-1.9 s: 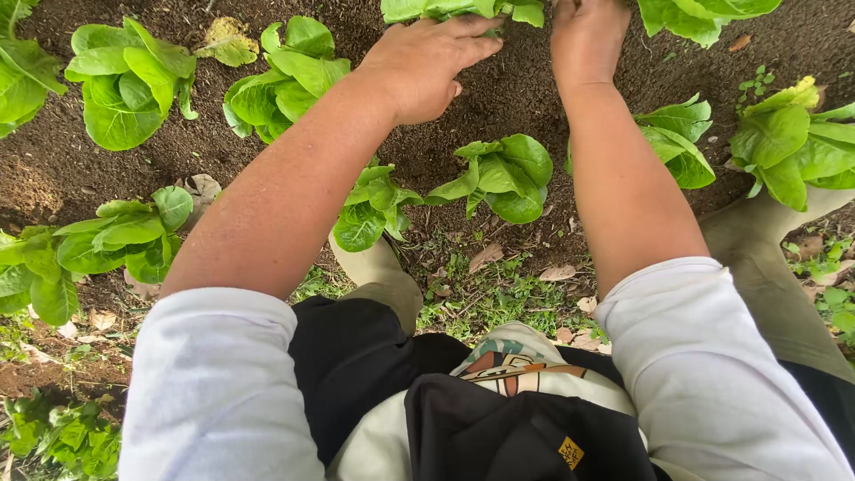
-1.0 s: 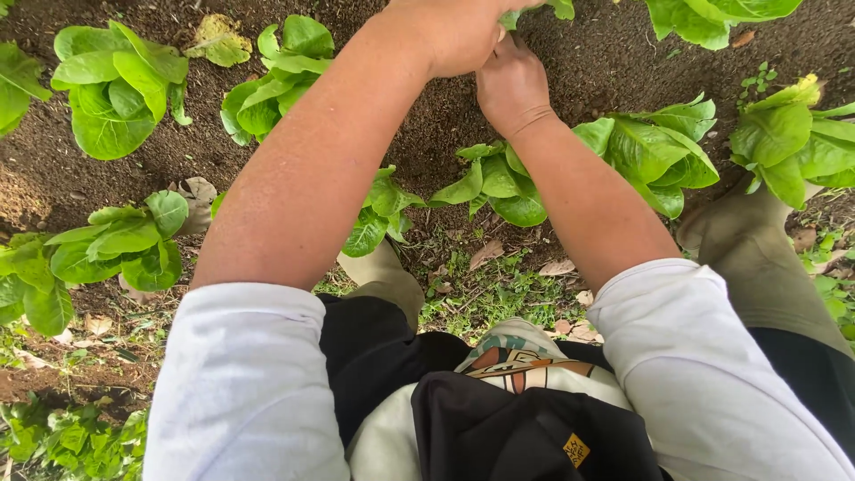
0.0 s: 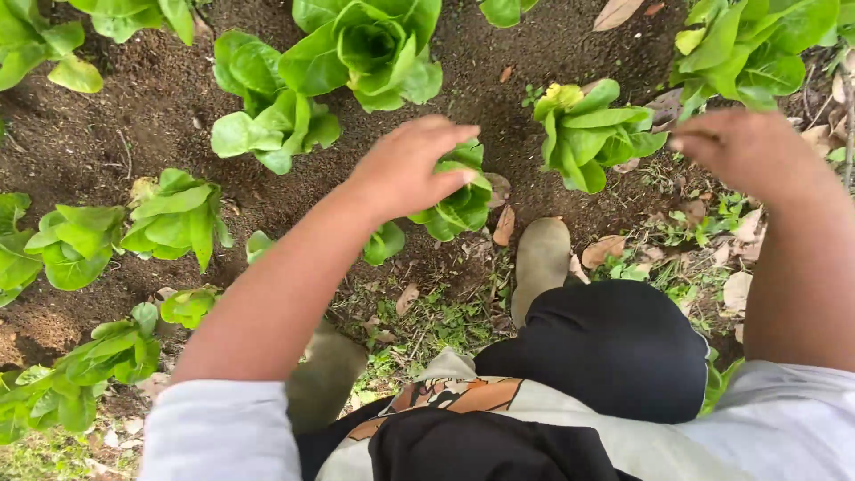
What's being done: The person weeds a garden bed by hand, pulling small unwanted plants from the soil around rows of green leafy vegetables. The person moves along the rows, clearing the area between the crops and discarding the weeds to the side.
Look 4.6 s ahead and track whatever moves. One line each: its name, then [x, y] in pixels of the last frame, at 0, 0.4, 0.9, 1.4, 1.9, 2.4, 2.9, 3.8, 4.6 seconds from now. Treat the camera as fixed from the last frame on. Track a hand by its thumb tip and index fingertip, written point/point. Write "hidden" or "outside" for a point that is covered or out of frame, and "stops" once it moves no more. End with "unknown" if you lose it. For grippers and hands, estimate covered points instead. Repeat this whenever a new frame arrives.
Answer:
small round-leaved weed: [532, 95] [532, 95] [567, 63] [540, 106] [531, 98] hidden hidden hidden hidden
left hand: [472, 179]/[475, 129] [631, 229]/[630, 157] [600, 247]/[612, 183] [592, 237]/[608, 184] [355, 86]/[378, 47] [380, 94]/[389, 53] [497, 229]/[495, 194] [512, 234]/[503, 186] [465, 222]/[482, 192]
right hand: [668, 144]/[671, 132] [570, 89]/[552, 71] [575, 80]/[576, 72] [536, 128]/[561, 109] [549, 104]/[552, 106] unknown

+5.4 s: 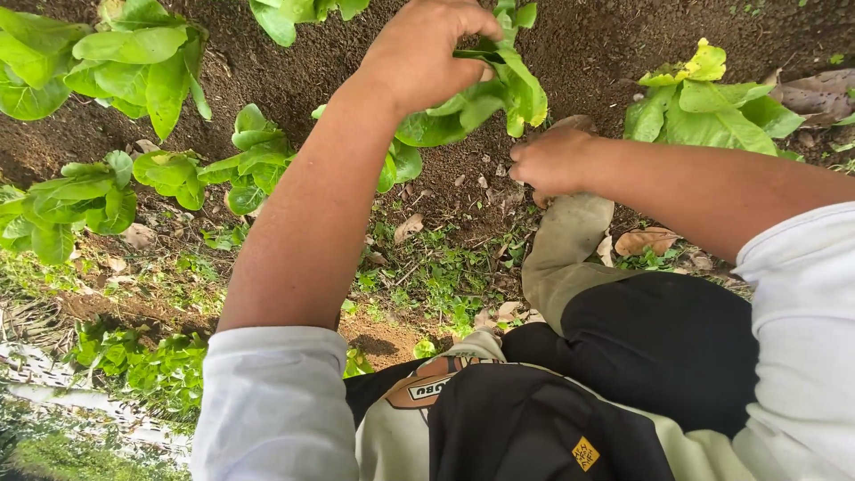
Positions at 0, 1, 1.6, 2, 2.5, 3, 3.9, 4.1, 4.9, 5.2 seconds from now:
left hand: [479, 73]/[498, 45] [333, 125]/[348, 98] [378, 137]/[385, 133] [363, 91]/[376, 79] [363, 109]/[373, 98] [336, 169]/[365, 126] [408, 87]/[409, 70] [517, 8]/outside outside outside
right hand: [546, 204]/[542, 187] [431, 143]/[422, 118] [426, 181]/[421, 182] [409, 185]/[401, 184] [396, 183]/[389, 165] [422, 193]/[423, 179] [433, 428]/[416, 401] outside unknown

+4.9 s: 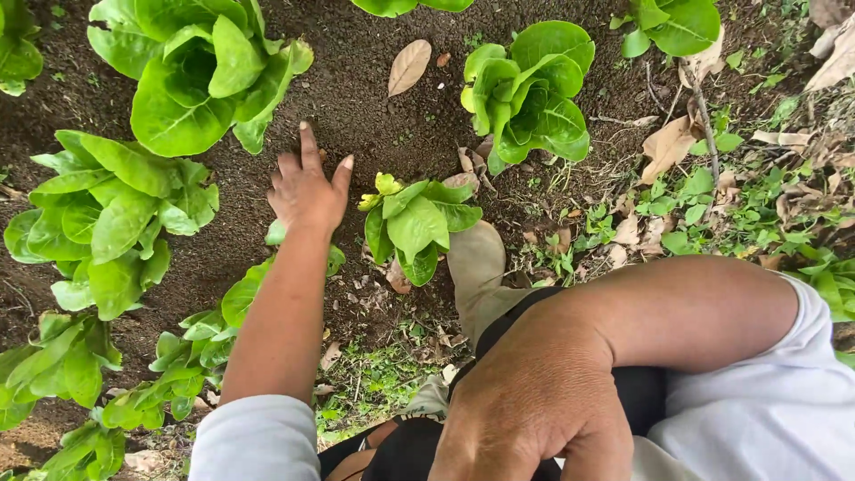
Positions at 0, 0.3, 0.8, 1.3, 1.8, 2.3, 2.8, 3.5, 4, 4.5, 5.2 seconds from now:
oval tan dry leaf: [409, 67] [409, 67] [409, 67] [409, 67] [409, 67] [409, 67] [411, 87] [445, 171] stops
small green weed sprig: [474, 40] [474, 40] [474, 40] [474, 40] [487, 28] [466, 59] hidden hidden hidden hidden hidden
left hand: [352, 159]/[302, 124] [397, 109]/[363, 61] [441, 78]/[419, 40] [550, 166]/[555, 132] [537, 180]/[543, 132] [532, 186]/[525, 153] [516, 205]/[515, 151] [445, 274]/[444, 240] [447, 271]/[450, 235] [374, 152]/[349, 95] [360, 153]/[345, 99]

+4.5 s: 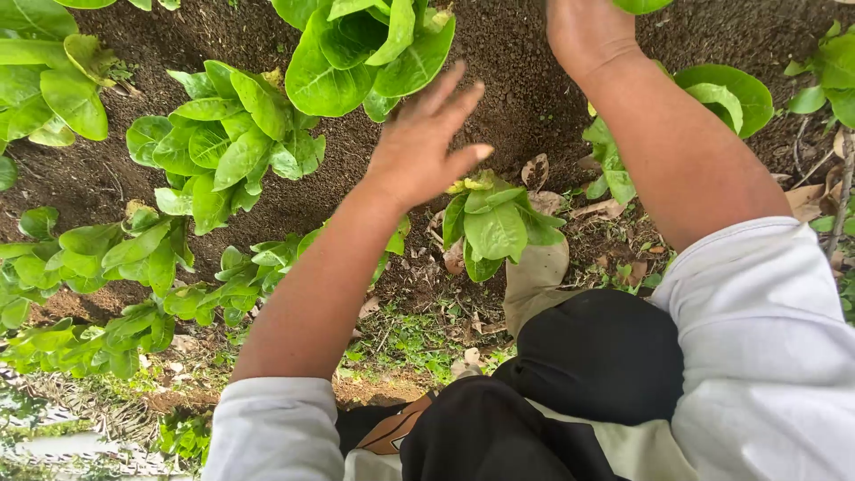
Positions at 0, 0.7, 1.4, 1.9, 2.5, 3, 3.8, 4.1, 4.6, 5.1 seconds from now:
left hand: [492, 152]/[482, 84] [475, 147]/[475, 86] [493, 134]/[498, 64] [493, 140]/[503, 61] [498, 142]/[496, 63] [620, 101]/[542, 53] outside/[815, 77] outside outside outside
right hand: [605, 4]/[584, 14] [572, 125]/[559, 125] [689, 285]/[691, 284] [839, 358]/[816, 363] outside outside outside outside outside outside

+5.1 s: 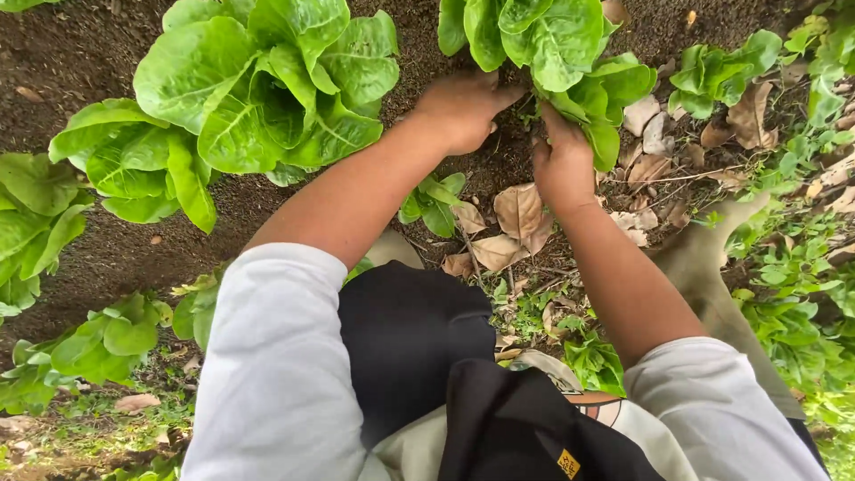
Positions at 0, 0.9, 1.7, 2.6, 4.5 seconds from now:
left hand: [489, 120]/[524, 89] [532, 64]/[522, 52] [518, 108]/[586, 74] [535, 113]/[584, 76] [485, 50]/[502, 12]
right hand: [539, 140]/[544, 101] [519, 188]/[517, 209] [537, 127]/[542, 122] [546, 154]/[571, 121] [477, 43]/[477, 51]

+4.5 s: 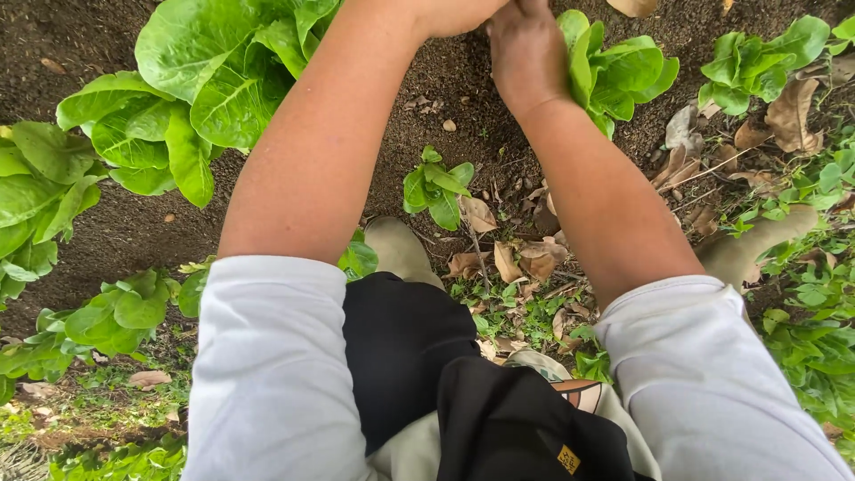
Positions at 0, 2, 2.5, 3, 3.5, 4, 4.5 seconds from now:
right hand: [490, 50]/[489, 59] [373, 140]/[349, 124] [518, 224]/[506, 223] [501, 262]/[496, 237] outside outside outside

